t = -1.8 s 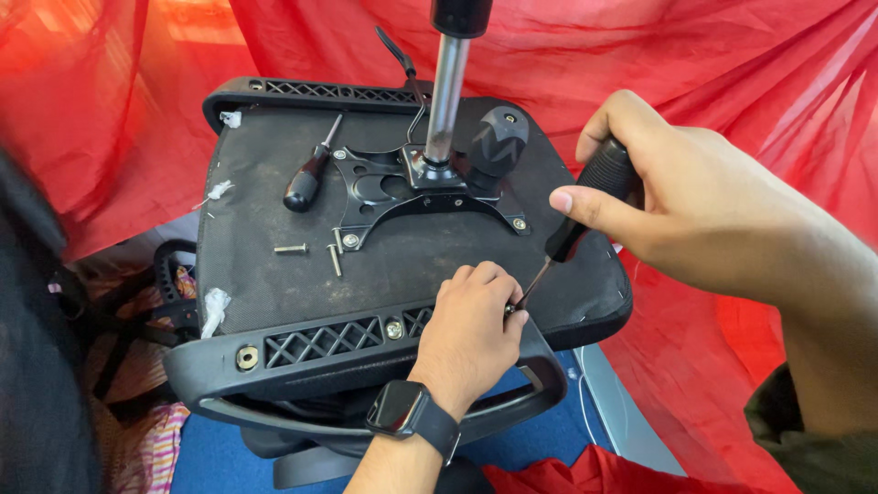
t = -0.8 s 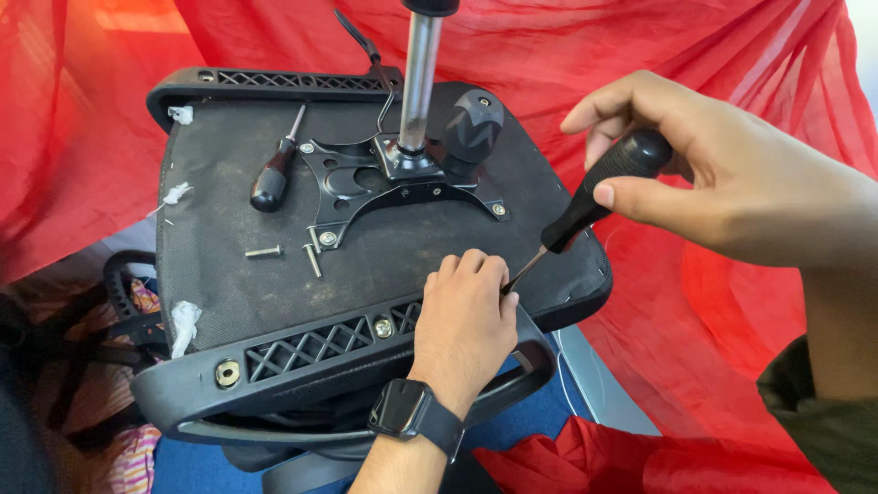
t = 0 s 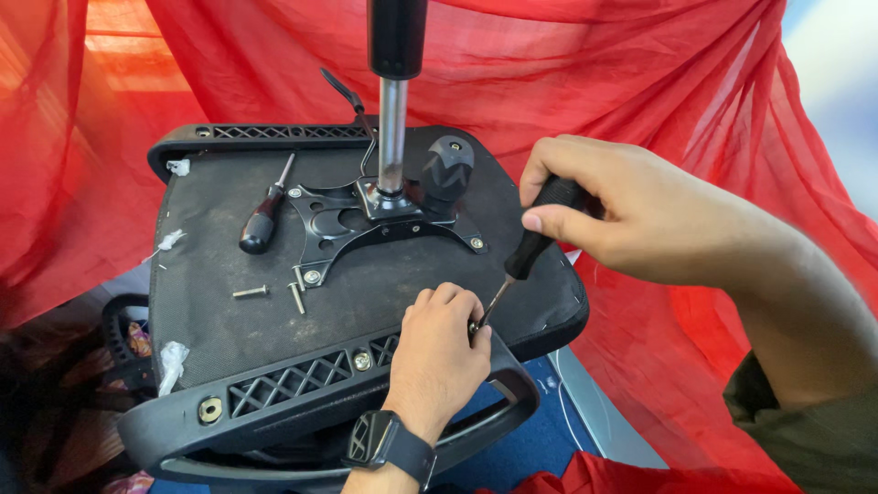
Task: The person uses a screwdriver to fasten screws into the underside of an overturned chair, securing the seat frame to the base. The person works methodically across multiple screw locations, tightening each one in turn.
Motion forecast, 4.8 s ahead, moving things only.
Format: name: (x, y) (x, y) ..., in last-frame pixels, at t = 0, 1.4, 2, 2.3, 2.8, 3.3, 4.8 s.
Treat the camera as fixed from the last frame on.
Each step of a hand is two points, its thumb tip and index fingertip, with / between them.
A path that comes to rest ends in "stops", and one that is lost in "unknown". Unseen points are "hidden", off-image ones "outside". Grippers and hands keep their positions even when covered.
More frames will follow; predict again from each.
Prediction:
large black-handled screwdriver: (538, 236) (543, 227) (556, 232) (562, 228) (563, 236) (608, 182) (539, 216)
left hand: (486, 333)/(479, 327) (484, 333)/(478, 313) (484, 327)/(481, 316) (485, 326)/(482, 314) (488, 324)/(483, 313) (494, 322)/(477, 307) (425, 336)/(389, 309)
right hand: (533, 222)/(543, 212) (533, 209)/(541, 190) (545, 242)/(528, 214) (584, 189)/(608, 192) (574, 200)/(585, 209) (642, 132)/(635, 137) (567, 171)/(569, 172)

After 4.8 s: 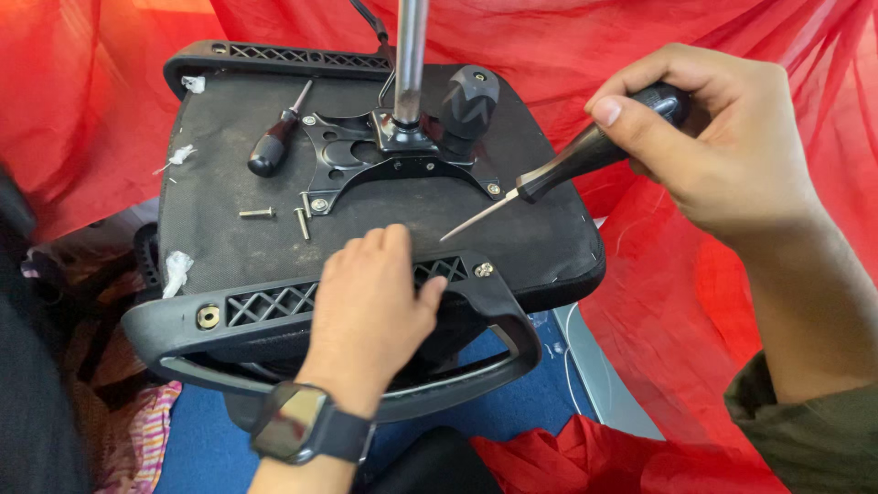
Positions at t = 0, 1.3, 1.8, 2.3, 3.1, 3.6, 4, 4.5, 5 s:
large black-handled screwdriver: (571, 163) (425, 204) (429, 196) (430, 195) (421, 183) (399, 208) (412, 191) (416, 188) (418, 195)
left hand: (438, 287)/(404, 257) (388, 326)/(380, 265) (388, 326)/(380, 265) (390, 326)/(382, 264) (392, 327)/(381, 265) (393, 327)/(380, 264) (388, 302)/(383, 272) (382, 296)/(372, 284) (381, 299)/(369, 291)
right hand: (607, 112)/(609, 115) (441, 222)/(421, 154) (442, 208)/(437, 147) (451, 215)/(436, 158) (393, 203)/(434, 101) (413, 228)/(393, 187) (415, 200)/(387, 151) (404, 172)/(401, 118) (369, 200)/(383, 149)

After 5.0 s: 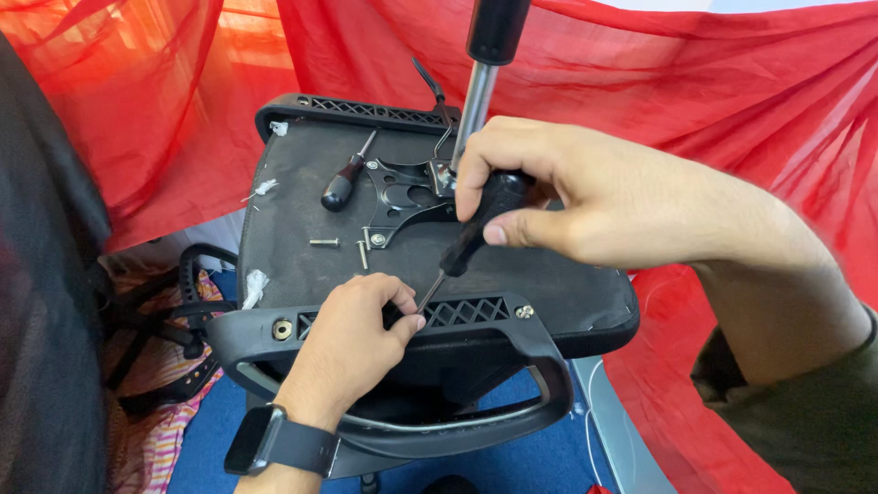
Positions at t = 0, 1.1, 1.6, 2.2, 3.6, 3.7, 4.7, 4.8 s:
right hand: (437, 232)/(446, 191) (428, 255)/(417, 215) (431, 223)/(436, 155) (475, 215)/(488, 186) (452, 242)/(444, 208) (457, 212)/(455, 143) (483, 198)/(503, 151) (481, 206)/(497, 179)

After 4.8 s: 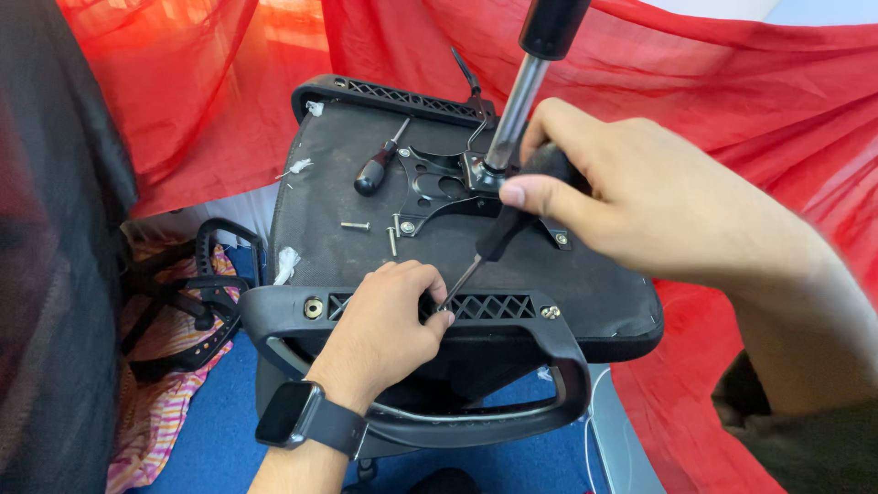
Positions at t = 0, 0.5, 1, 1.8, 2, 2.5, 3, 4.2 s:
large black-handled screwdriver: (510, 220) (516, 233) (517, 228) (470, 217) (465, 216) (453, 212) (470, 211) (665, 234)
black office chair: (447, 239) (447, 239) (447, 239) (447, 241) (451, 238) (457, 243) (457, 241) (466, 235)
left hand: (448, 320)/(436, 306) (439, 316)/(439, 288) (435, 316)/(437, 289) (347, 296)/(340, 294) (351, 292)/(354, 291) (319, 290)/(354, 287) (333, 296)/(350, 285) (458, 348)/(459, 285)
right hand: (519, 203)/(535, 178) (512, 249)/(505, 201) (521, 237)/(520, 190) (488, 207)/(486, 172) (479, 199)/(476, 167) (465, 192)/(475, 162) (482, 194)/(486, 160) (641, 186)/(652, 178)

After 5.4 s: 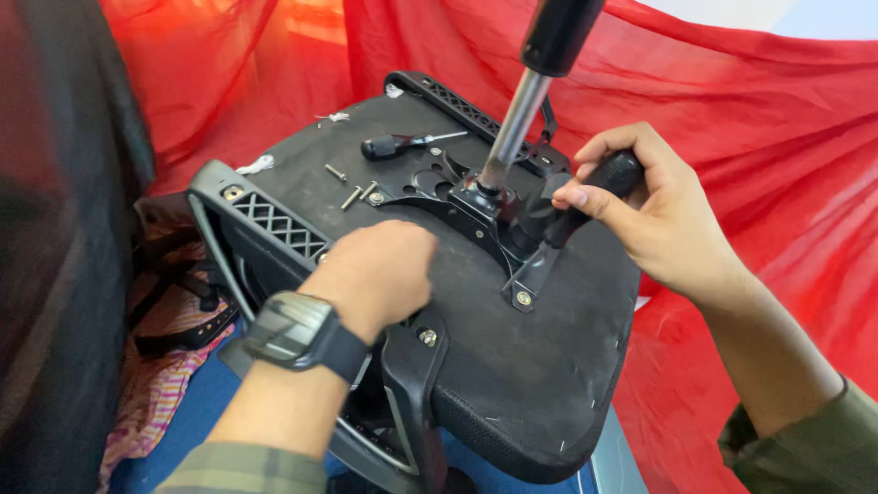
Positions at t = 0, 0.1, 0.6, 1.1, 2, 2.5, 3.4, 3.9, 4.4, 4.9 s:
large black-handled screwdriver: (579, 211) (577, 216) (578, 219) (572, 226) (596, 233) (585, 242) (573, 229) (577, 241) (577, 236) (590, 229)
left hand: (410, 276)/(414, 270) (451, 285)/(453, 277) (480, 295)/(482, 283) (477, 306)/(485, 271) (485, 303)/(480, 267) (500, 289)/(498, 282) (499, 299)/(505, 297) (500, 302)/(506, 301) (506, 304)/(507, 300) (508, 307)/(510, 297)
right hand: (576, 192)/(588, 161) (579, 187)/(591, 162) (581, 218)/(608, 171) (578, 224)/(599, 184) (597, 227)/(622, 197) (570, 238)/(624, 211) (560, 233)/(557, 166) (582, 257)/(565, 239) (565, 249)/(562, 216) (587, 201)/(653, 179)

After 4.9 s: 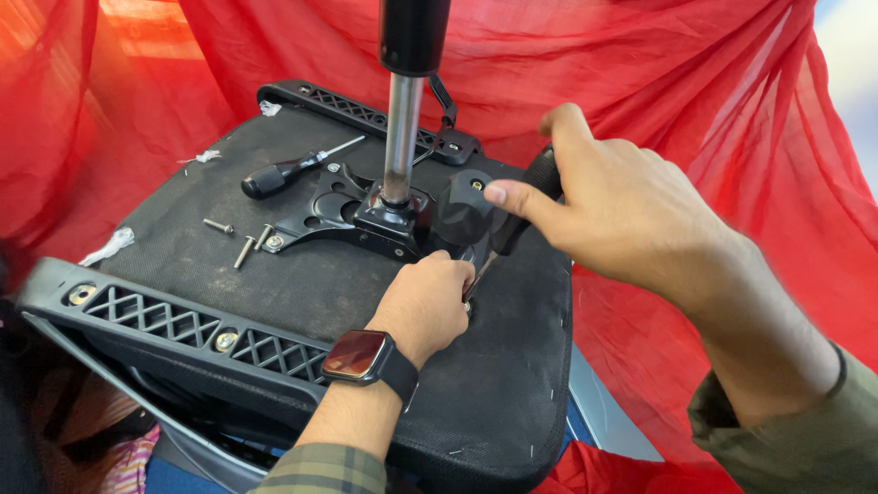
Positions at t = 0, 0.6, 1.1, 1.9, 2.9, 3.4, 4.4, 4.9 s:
right hand: (509, 189)/(573, 150) (503, 219)/(493, 183) (524, 240)/(521, 233) (522, 208)/(553, 216) (539, 223)/(555, 201) (519, 228)/(510, 190) (536, 211)/(541, 151) (534, 179)/(539, 121)

